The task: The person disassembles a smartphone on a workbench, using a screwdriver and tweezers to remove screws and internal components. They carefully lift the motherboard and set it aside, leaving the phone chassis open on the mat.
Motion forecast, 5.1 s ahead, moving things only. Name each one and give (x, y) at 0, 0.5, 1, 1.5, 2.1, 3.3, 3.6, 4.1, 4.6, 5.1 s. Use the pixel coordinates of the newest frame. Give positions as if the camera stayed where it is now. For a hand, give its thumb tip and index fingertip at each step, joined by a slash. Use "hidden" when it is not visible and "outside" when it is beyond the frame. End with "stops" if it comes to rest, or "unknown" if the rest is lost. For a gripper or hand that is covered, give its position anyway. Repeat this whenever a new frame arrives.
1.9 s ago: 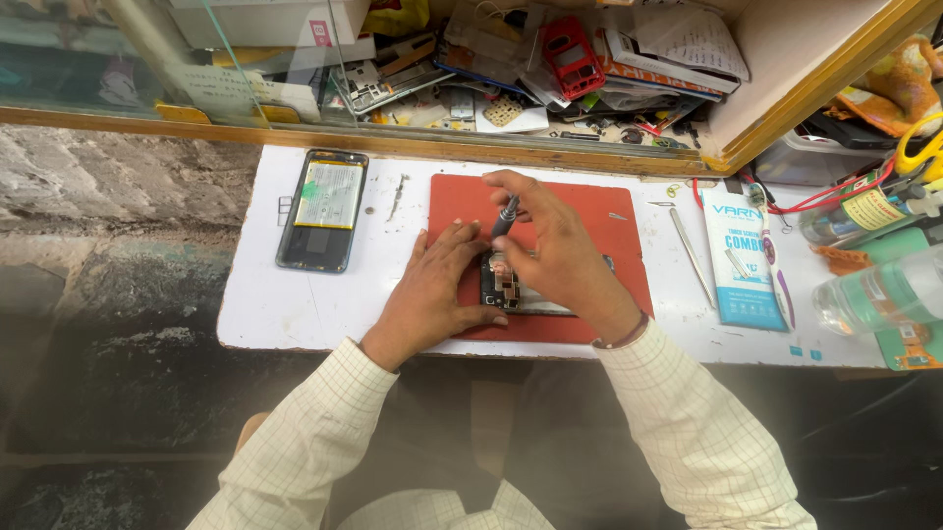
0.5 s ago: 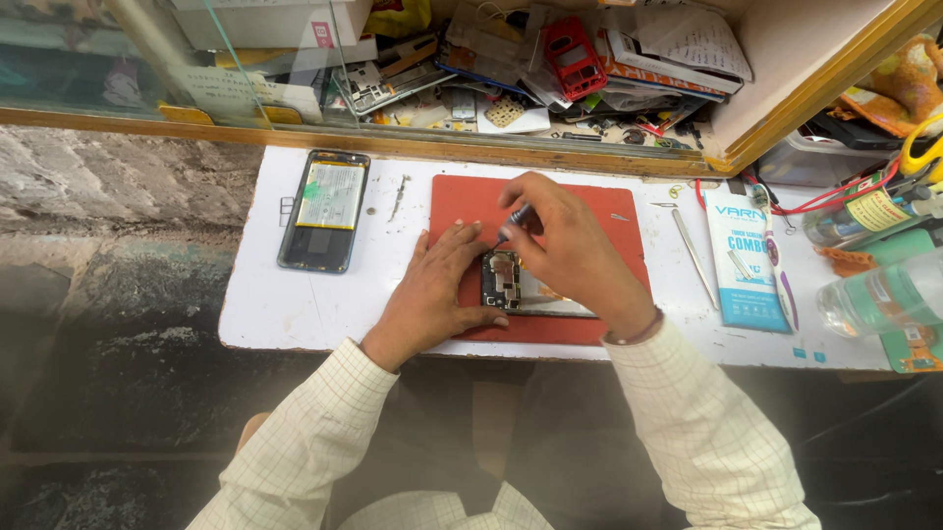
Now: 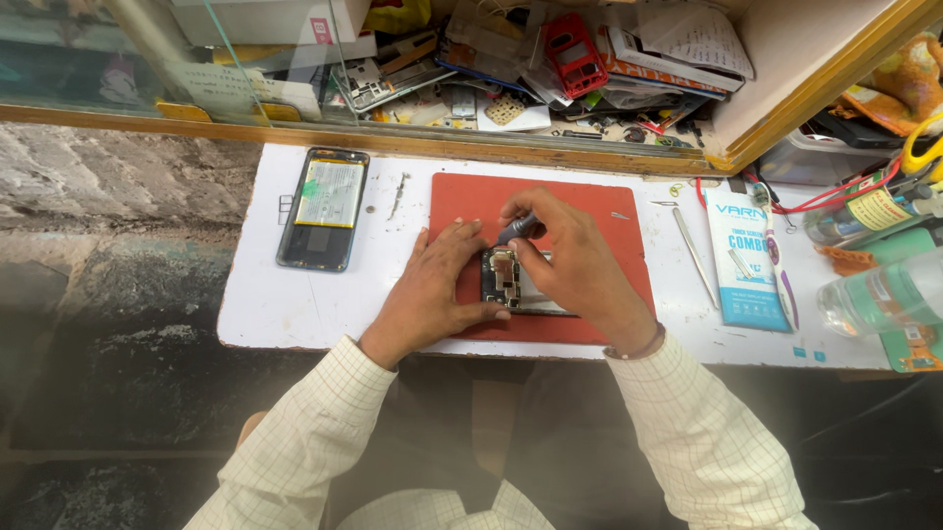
grey precision screwdriver: (514, 231) (517, 236) (622, 249) (707, 288) (708, 297) (530, 276) (527, 276) (501, 268) stops
left hand: (503, 318)/(484, 244) (471, 265)/(469, 251) (389, 220)/(386, 218) (398, 217)/(395, 217) (503, 323)/(489, 243) (500, 325)/(489, 245) unknown
right hand: (514, 242)/(510, 216) (512, 251)/(524, 218) (611, 258)/(647, 235) (695, 297)/(740, 283) (694, 301)/(742, 293) (517, 293)/(542, 232) (514, 291)/(531, 227) (494, 287)/(507, 235) (485, 284)/(515, 237) (483, 282)/(521, 230)

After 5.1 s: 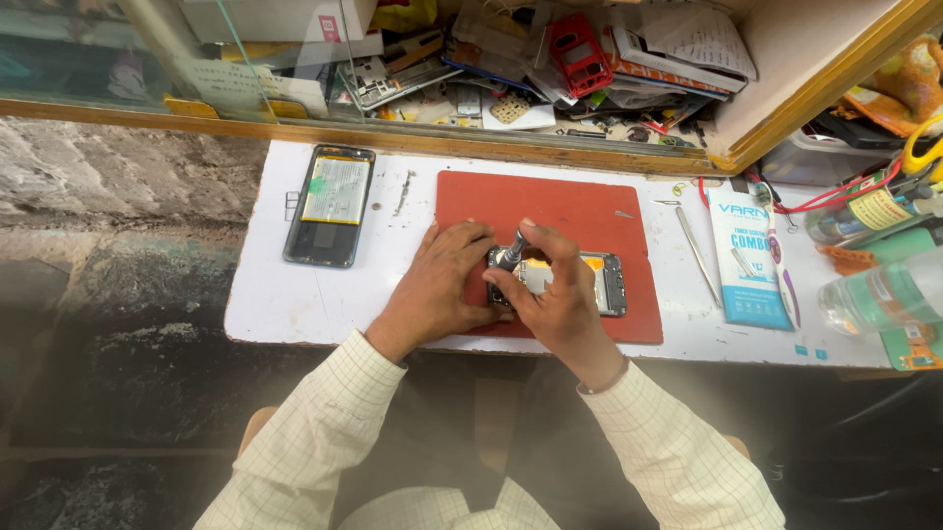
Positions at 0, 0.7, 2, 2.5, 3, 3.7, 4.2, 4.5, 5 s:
grey precision screwdriver: (510, 256) (501, 263) (505, 254) (504, 258) (508, 262) (553, 242) (527, 258) (517, 264) (504, 258)
left hand: (504, 317)/(495, 241) (503, 312)/(492, 240) (505, 314)/(495, 239) (502, 315)/(495, 240) (504, 317)/(493, 240) (478, 274)/(482, 256) (446, 257)/(465, 244) stops
right hand: (489, 275)/(527, 224) (512, 284)/(518, 242) (489, 266)/(516, 223) (509, 269)/(513, 221) (513, 273)/(525, 231) (555, 253)/(599, 211) (526, 272)/(556, 230) (512, 279)/(537, 235) (489, 285)/(519, 224)

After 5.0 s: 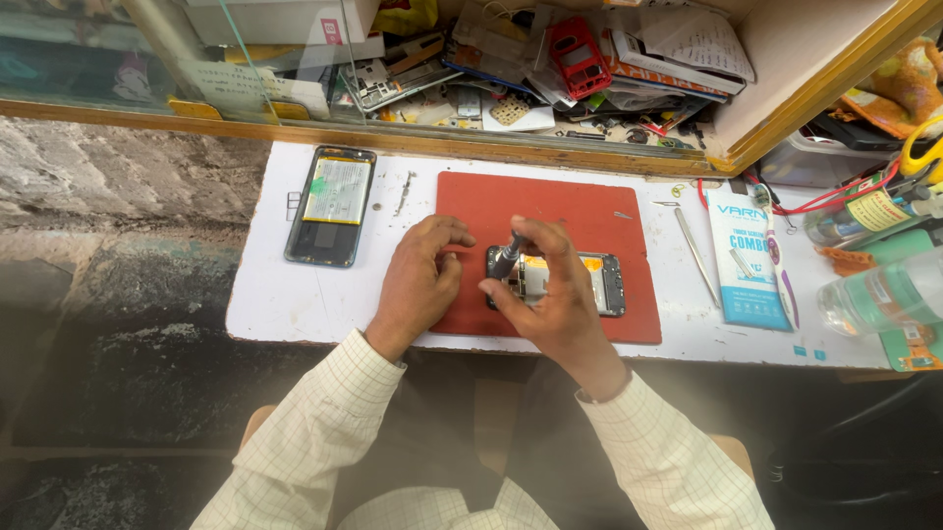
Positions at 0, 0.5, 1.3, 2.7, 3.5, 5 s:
grey precision screwdriver: (505, 259) (512, 262) (540, 244) (695, 281) stops
opened smartphone chassis with orange flex cables: (554, 283) (554, 283) (554, 283) (565, 289) (563, 281) (566, 232)
left hand: (448, 260)/(467, 245) (447, 260)/(467, 245) (486, 272)/(479, 264) (510, 322)/(492, 237) (503, 310)/(502, 227) (540, 194)/(542, 149)
right hand: (490, 286)/(520, 226) (505, 277)/(524, 227) (529, 257)/(579, 210) (675, 280)/(685, 277) (674, 218)/(674, 202) (746, 265)/(746, 246)

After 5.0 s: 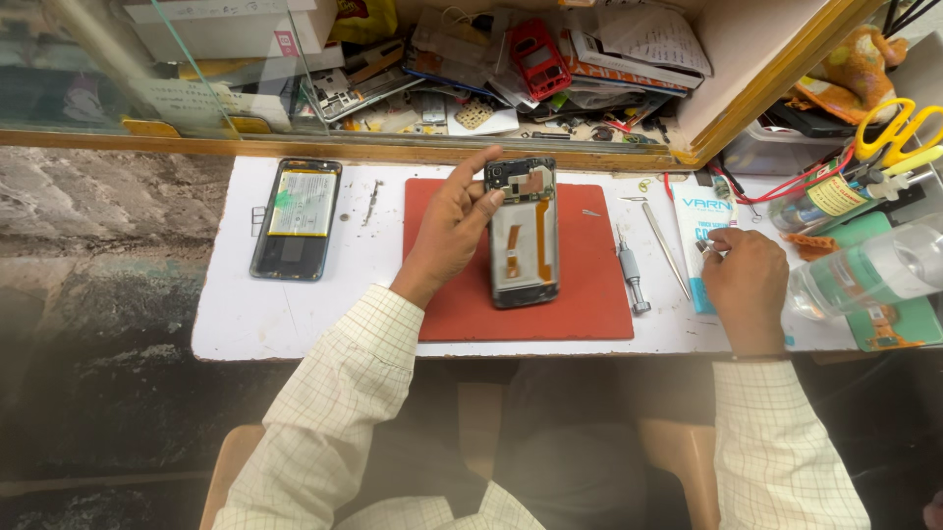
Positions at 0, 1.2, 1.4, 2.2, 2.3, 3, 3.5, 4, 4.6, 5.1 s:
opened smartphone chassis with orange flex cables: (523, 233) (513, 228) (513, 227) (517, 231) (516, 231) (515, 231) (514, 230) (515, 230) (499, 245) (507, 284)
small flat metal strip: (704, 244) (712, 234) (712, 234) (604, 218) (587, 212) (565, 213) (565, 211) (567, 209) (716, 237) (740, 259)
left hand: (500, 196)/(500, 152) (500, 203)/(489, 143) (502, 205)/(489, 143) (511, 218)/(494, 149) (512, 218)/(495, 151) (508, 215)/(493, 157) (507, 215)/(492, 157) (504, 211)/(490, 154) (474, 188)/(460, 177) (468, 281)/(446, 241)
right hand: (713, 255)/(712, 236) (717, 251)/(716, 234) (717, 250)/(714, 233) (616, 226)/(615, 207) (591, 228)/(594, 205) (564, 223)/(567, 202) (566, 221)/(569, 202) (572, 219)/(570, 206) (705, 240)/(713, 237) (660, 286)/(675, 269)

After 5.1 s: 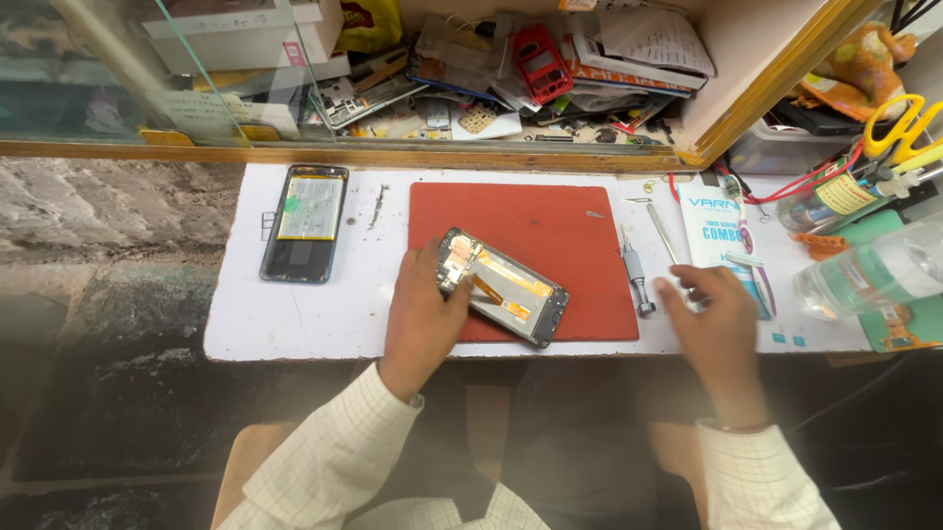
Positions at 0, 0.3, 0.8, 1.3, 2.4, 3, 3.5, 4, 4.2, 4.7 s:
grey precision screwdriver: (634, 269) (630, 267) (618, 267) (589, 274) (411, 230) (408, 227) (407, 225) (421, 216) (426, 203) (419, 203)
left hand: (466, 284)/(445, 244) (480, 322)/(449, 256) (454, 326)/(452, 245) (473, 308)/(461, 231) (475, 316)/(451, 216) (475, 315)/(450, 218) (474, 315)/(451, 216) (471, 316)/(451, 225) stops
right hand: (659, 287)/(675, 270) (621, 281)/(640, 264) (641, 271)/(652, 264) (632, 294)/(644, 269) (526, 254)/(546, 223) (526, 254)/(546, 223) (526, 251)/(547, 221) (502, 235)/(507, 206) (465, 227)/(477, 192) (485, 222)/(482, 200)

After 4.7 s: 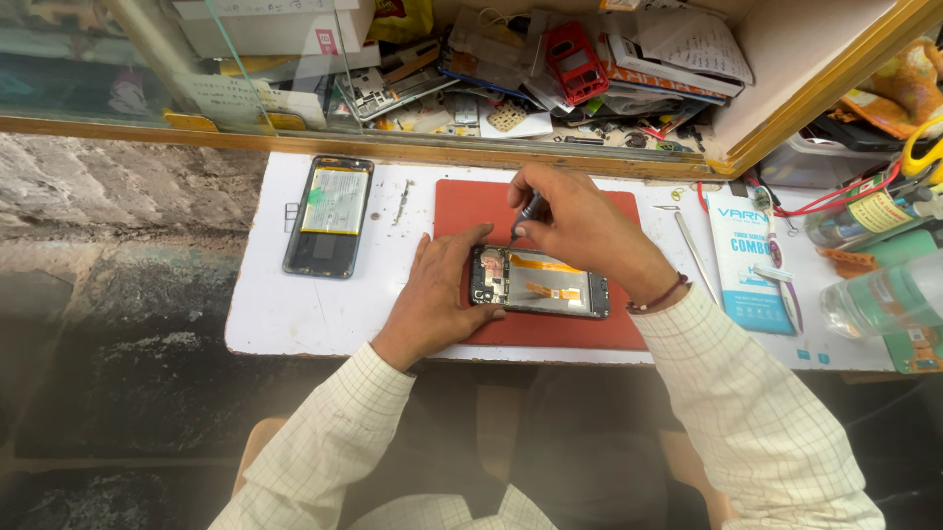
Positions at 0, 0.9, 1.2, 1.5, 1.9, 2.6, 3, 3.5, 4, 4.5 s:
left hand: (500, 317)/(485, 227) (444, 231)/(426, 225) (421, 214)/(409, 207) (433, 226)/(425, 214) (487, 283)/(479, 249) (482, 283)/(479, 246) (482, 281)/(479, 246) (477, 279)/(476, 242) (495, 251)/(502, 212) (511, 230)/(516, 215)
right hand: (522, 225)/(521, 203) (511, 222)/(534, 202) (509, 214)/(520, 204) (507, 222)/(517, 205) (498, 214)/(509, 199) (494, 220)/(512, 193) (510, 222)/(523, 200) (496, 210)/(510, 194) (515, 219)/(527, 202) (491, 214)/(505, 207)

